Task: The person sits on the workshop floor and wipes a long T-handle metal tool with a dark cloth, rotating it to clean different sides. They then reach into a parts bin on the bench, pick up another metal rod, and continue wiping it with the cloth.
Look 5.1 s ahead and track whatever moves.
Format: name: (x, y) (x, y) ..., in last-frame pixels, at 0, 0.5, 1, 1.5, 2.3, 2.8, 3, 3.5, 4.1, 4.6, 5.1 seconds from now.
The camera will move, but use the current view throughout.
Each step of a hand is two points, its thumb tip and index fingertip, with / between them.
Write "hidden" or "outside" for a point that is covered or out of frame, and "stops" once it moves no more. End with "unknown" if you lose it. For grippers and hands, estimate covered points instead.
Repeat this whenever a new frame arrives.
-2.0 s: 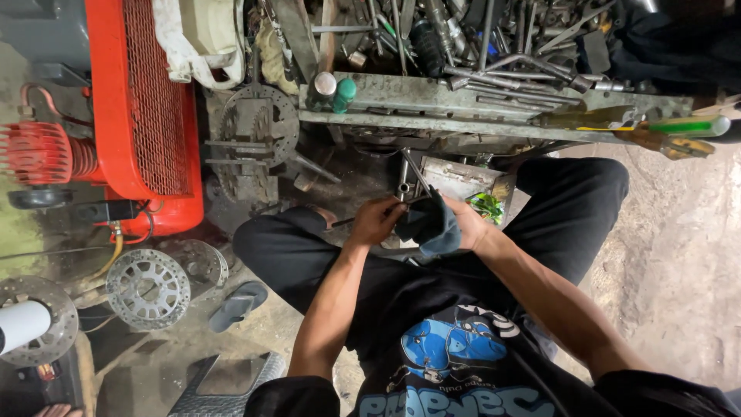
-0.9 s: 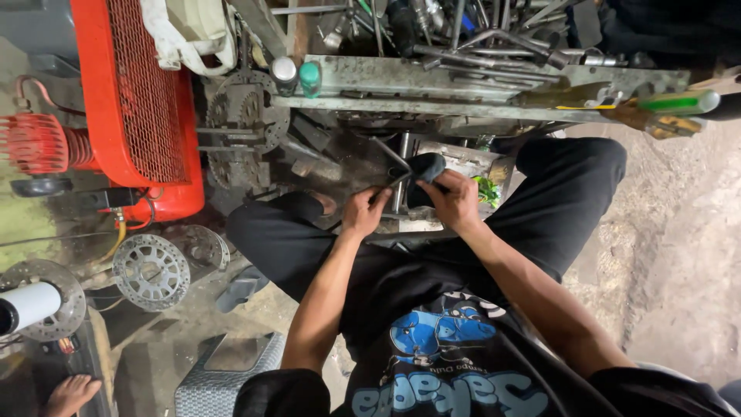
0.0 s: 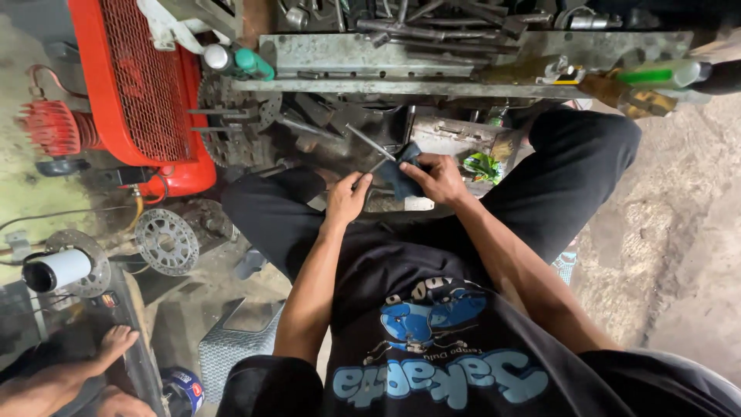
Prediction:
metal T-handle wrench: (387, 159) (391, 158) (391, 159) (379, 162) (332, 150) (346, 154) (345, 151) (347, 149) (350, 154) stops
dark blue-grey cloth: (403, 171) (400, 197) (400, 168) (392, 175) (403, 162) (393, 178) (394, 179) (390, 178) (391, 178) (396, 193) (397, 194)
left hand: (370, 175)/(368, 176) (370, 181)/(369, 172) (377, 178)/(372, 176) (375, 173)/(375, 167) (328, 160)/(336, 159) (339, 161)/(347, 161) (339, 160)/(348, 160) (336, 159)/(343, 157) (338, 161)/(346, 162) (348, 161)/(350, 155) (344, 162)/(346, 155)
right hand: (405, 165)/(425, 176) (406, 159)/(389, 173) (397, 163)/(414, 170) (391, 173)/(411, 177) (409, 148)/(400, 155) (394, 168)/(388, 171) (397, 163)/(390, 168) (387, 173)/(383, 170) (388, 173)/(382, 174) (391, 178)/(380, 179) (390, 184)/(379, 182)

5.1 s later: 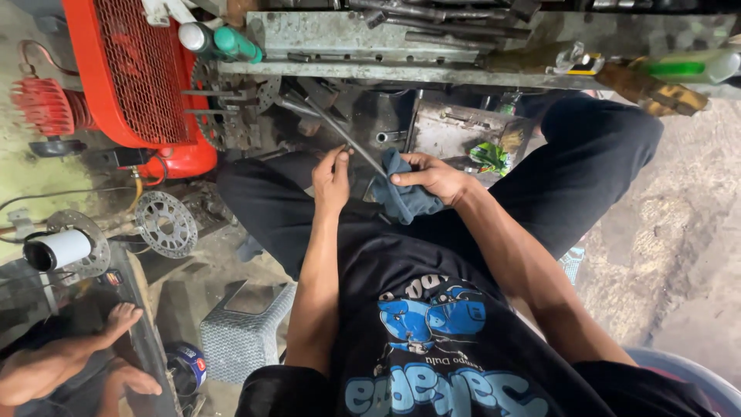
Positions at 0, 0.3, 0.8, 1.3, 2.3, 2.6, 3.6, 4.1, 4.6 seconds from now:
metal T-handle wrench: (354, 147) (357, 146) (366, 149) (389, 160) (340, 143) (340, 141) (360, 145) (342, 141) (341, 143)
dark blue-grey cloth: (401, 190) (402, 189) (405, 177) (407, 181) (396, 174) (395, 176) (405, 183) (394, 168) (390, 173)
left hand: (345, 153)/(347, 146) (351, 156)/(351, 149) (362, 160)/(360, 152) (379, 169)/(383, 160) (337, 152)/(345, 151) (337, 152)/(347, 154) (352, 156)/(350, 149) (338, 152)/(338, 148) (338, 154)/(343, 152)
right hand: (393, 180)/(381, 176) (392, 188)/(385, 178) (394, 181)/(391, 171) (395, 172)/(390, 165) (393, 168)/(390, 166) (392, 168)/(387, 165) (395, 180)/(389, 172) (389, 168)/(389, 151) (383, 175)/(383, 164)

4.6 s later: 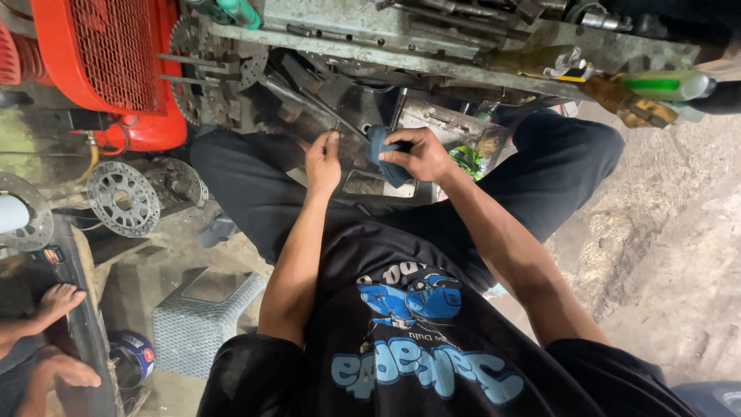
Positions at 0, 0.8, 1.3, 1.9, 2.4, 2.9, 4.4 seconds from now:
metal T-handle wrench: (340, 122) (345, 125) (378, 140) (375, 137) (374, 139) (373, 132) (381, 137)
dark blue-grey cloth: (388, 156) (392, 166) (394, 157) (388, 144) (388, 137) (390, 141) (399, 162)
left hand: (336, 134)/(339, 133) (338, 135)/(344, 136) (368, 149)/(369, 141) (370, 148)/(369, 142) (369, 148)/(366, 141) (364, 145)/(361, 141) (370, 148)/(368, 144)
right hand: (381, 158)/(381, 147) (384, 149)/(377, 149) (388, 138)/(384, 135) (386, 144)/(387, 135) (387, 152)/(391, 133) (389, 148)/(393, 133) (395, 142)/(384, 149)

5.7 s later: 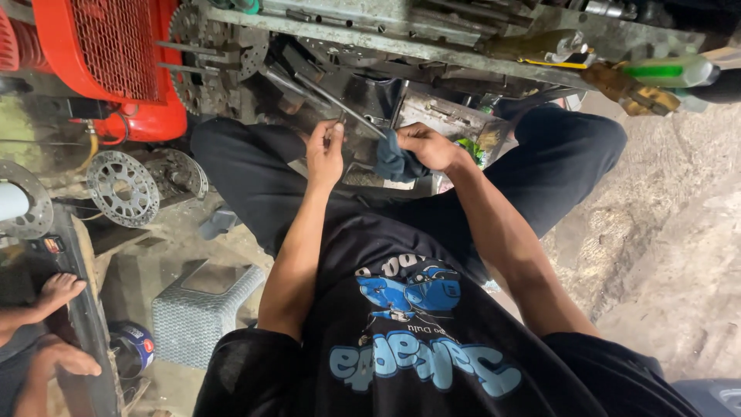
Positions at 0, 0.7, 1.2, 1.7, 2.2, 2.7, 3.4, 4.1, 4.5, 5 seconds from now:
metal T-handle wrench: (345, 111) (349, 120) (365, 133) (378, 147) (368, 156) (381, 152) (365, 129) (381, 132) (367, 134) (356, 168)
dark blue-grey cloth: (396, 160) (387, 173) (389, 139) (387, 132) (383, 133) (403, 178) (409, 182) (395, 122) (417, 110) (406, 138)
left hand: (340, 127)/(344, 125) (339, 127)/(345, 126) (351, 132)/(357, 138) (366, 144)/(371, 154) (362, 149)/(363, 165) (378, 158)/(376, 155) (364, 135)/(361, 141) (379, 138)/(380, 136) (370, 135)/(370, 143) (330, 137)/(366, 165)
right hand: (394, 139)/(390, 155) (384, 163)/(375, 168) (390, 142)/(383, 138) (392, 137)/(392, 129) (390, 155)/(384, 137) (395, 166)/(391, 160) (402, 163)/(395, 171) (394, 140)/(399, 120) (410, 126)/(416, 111) (413, 154)/(414, 136)

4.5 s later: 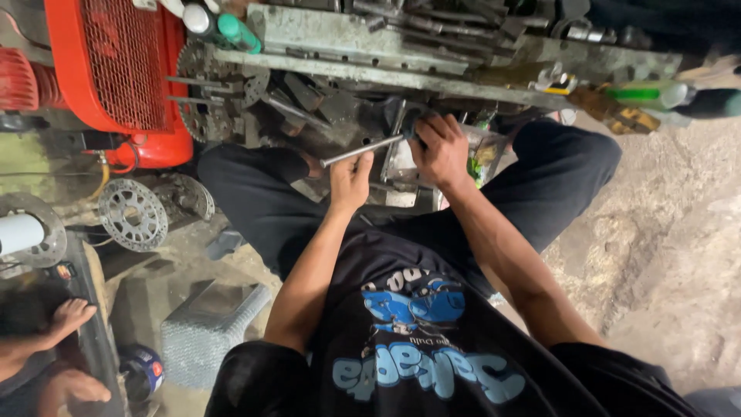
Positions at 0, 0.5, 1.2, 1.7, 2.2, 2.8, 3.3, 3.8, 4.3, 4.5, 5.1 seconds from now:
metal T-handle wrench: (366, 149) (357, 183) (360, 204) (357, 181) (353, 179) (347, 167) (373, 162) (396, 207) (361, 187) (386, 179) (372, 168)
dark blue-grey cloth: (415, 125) (405, 153) (395, 206) (398, 167) (365, 174) (365, 179) (375, 172) (373, 167) (373, 181) (384, 171) (373, 178)
left hand: (370, 151)/(370, 158) (330, 155)/(367, 180) (347, 218)/(341, 212) (348, 205)/(346, 202) (354, 199)/(353, 194) (338, 207)/(315, 177) (362, 215)/(357, 204) (408, 217)/(407, 190) (347, 148)/(359, 131) (339, 180)/(342, 169) (338, 180)/(326, 196)
right hand: (409, 141)/(413, 126) (413, 167)/(413, 150) (398, 200)/(389, 192) (407, 144)/(395, 146) (372, 146)/(364, 142) (357, 199)/(352, 181) (358, 195)/(359, 178) (370, 205)/(369, 192) (361, 201)/(369, 193) (366, 186)/(370, 175) (359, 187)/(363, 178)

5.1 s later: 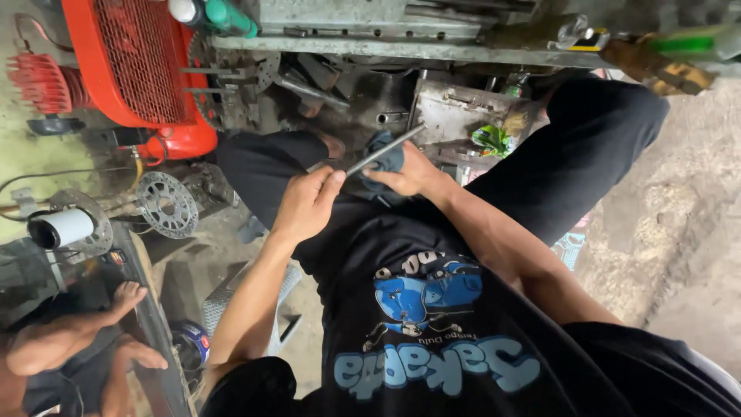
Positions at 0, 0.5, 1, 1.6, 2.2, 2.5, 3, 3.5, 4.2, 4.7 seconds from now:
metal T-handle wrench: (380, 153) (384, 147) (377, 139) (371, 150) (379, 193) (356, 197) (376, 183) (388, 151) (381, 152) (318, 157)
dark blue-grey cloth: (382, 163) (375, 157) (372, 155) (380, 165) (383, 172) (377, 182) (381, 177) (386, 167) (380, 175) (401, 151)
left hand: (343, 168)/(333, 184) (357, 170)/(351, 183) (345, 159)/(343, 179) (371, 205)/(370, 200) (401, 220)/(371, 199) (379, 147)/(368, 137) (357, 169)/(343, 154) (361, 188)/(353, 208) (352, 196)/(348, 229) (260, 195)/(271, 234)
right hand: (368, 173)/(372, 164) (366, 175)/(366, 161) (379, 179)/(363, 166) (373, 182)/(364, 166) (377, 197)/(377, 177) (366, 204)/(371, 189) (367, 198)/(370, 181) (370, 183)/(370, 168) (366, 186)/(362, 168) (383, 173)/(389, 150)

